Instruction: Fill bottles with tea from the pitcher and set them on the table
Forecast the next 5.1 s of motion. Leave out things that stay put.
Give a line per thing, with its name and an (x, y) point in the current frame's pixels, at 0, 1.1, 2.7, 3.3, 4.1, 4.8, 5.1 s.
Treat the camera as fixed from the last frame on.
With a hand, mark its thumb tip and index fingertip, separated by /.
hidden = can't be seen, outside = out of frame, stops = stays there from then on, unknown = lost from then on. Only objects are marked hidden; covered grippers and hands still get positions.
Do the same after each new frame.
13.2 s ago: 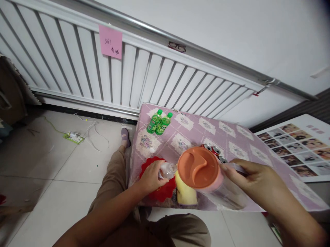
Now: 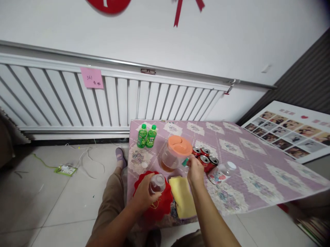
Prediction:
white bottle cap: (144, 165) (144, 165) (144, 164) (143, 172) (175, 193) (161, 178) (162, 176)
left hand: (158, 193)/(155, 174) (158, 191)/(153, 174) (146, 165)/(145, 160) (145, 177)/(145, 171) (156, 210)/(152, 192) (162, 193)/(157, 175) (162, 192)/(157, 175)
right hand: (192, 154)/(190, 162) (175, 192)/(173, 188) (175, 191)/(173, 186) (177, 189)/(177, 185) (171, 200)/(171, 185) (163, 181)/(152, 176) (160, 182)/(157, 177)

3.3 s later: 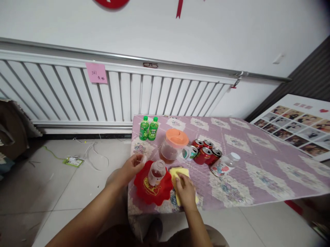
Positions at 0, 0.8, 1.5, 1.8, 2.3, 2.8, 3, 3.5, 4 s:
white bottle cap: (143, 159) (174, 179) (160, 164) (162, 163) (161, 163) stops
left hand: (145, 163)/(145, 158) (155, 193)/(152, 178) (162, 179)/(157, 163) stops
right hand: (178, 178)/(178, 175) (170, 183)/(170, 171) (163, 166)/(152, 161) (160, 167)/(158, 163) (160, 168)/(155, 155) (159, 168)/(156, 156) (158, 167)/(158, 160) stops

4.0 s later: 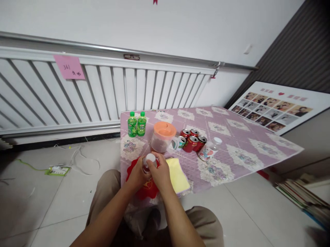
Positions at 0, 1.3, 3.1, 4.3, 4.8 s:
yellow cloth: (177, 176) (175, 163) (156, 171) (157, 169) (153, 170)
left hand: (152, 172)/(148, 157) (156, 174)/(149, 160) (152, 171)/(146, 158) (148, 170)/(142, 153) (152, 170)/(143, 155)
right hand: (149, 160)/(150, 153) (175, 167)/(181, 156) (156, 177)/(156, 165) (160, 178)/(157, 163) (157, 181)/(154, 165)

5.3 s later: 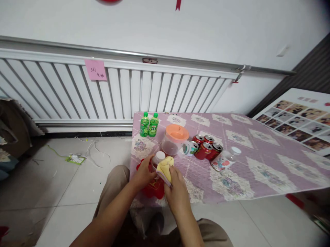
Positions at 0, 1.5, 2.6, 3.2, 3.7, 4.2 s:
clear plastic bottle with white label: (156, 165) (154, 164) (148, 155) (150, 162) (154, 165) (163, 176)
white bottle cap: (160, 156) (154, 148) (141, 143) (142, 146) (148, 149) (161, 161)
yellow cloth: (166, 170) (175, 171) hidden (184, 186) stops
left hand: (158, 172)/(156, 155) (158, 169)/(155, 151) (153, 161)/(144, 148) (154, 167)/(146, 152) (159, 169)/(152, 155) (166, 185)/(163, 167)
right hand: (168, 181)/(167, 165) (174, 178)/(175, 163) unknown

